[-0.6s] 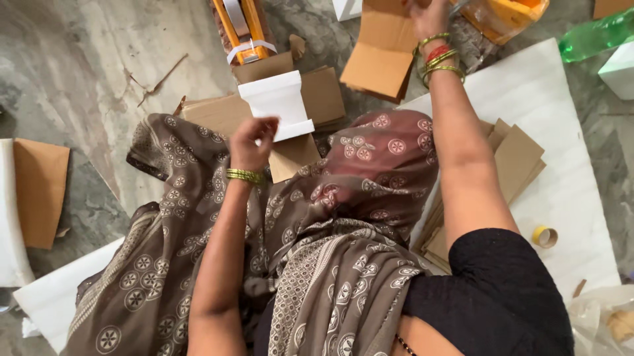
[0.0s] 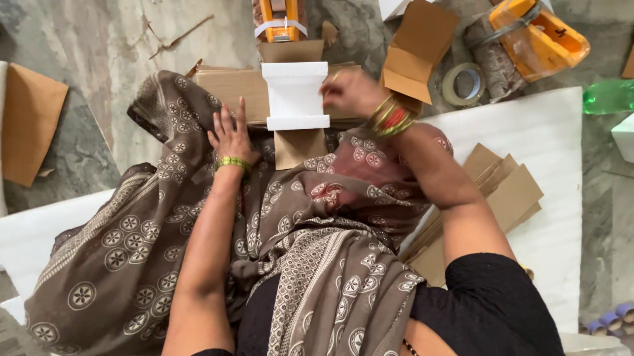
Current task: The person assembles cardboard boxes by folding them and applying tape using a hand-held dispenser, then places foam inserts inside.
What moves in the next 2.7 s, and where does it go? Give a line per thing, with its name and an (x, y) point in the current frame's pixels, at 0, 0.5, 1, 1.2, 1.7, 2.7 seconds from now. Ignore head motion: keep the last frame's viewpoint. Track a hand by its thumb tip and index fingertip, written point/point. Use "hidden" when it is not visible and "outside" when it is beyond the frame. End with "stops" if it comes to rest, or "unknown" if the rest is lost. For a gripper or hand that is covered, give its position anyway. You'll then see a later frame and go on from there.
white cardboard box with brown flaps: (295, 96) (294, 97) (296, 95) (298, 100) (299, 105) (305, 108)
left hand: (253, 151)/(245, 100) (289, 171)/(287, 131) (289, 132)/(289, 116) (285, 132)/(293, 125) (291, 141)/(297, 125) (294, 149)/(308, 85)
right hand: (322, 99)/(322, 87) (309, 133)/(300, 115) (300, 127)/(296, 117) (312, 88)/(318, 89) (306, 97)/(295, 73) (408, 55)/(462, 32)

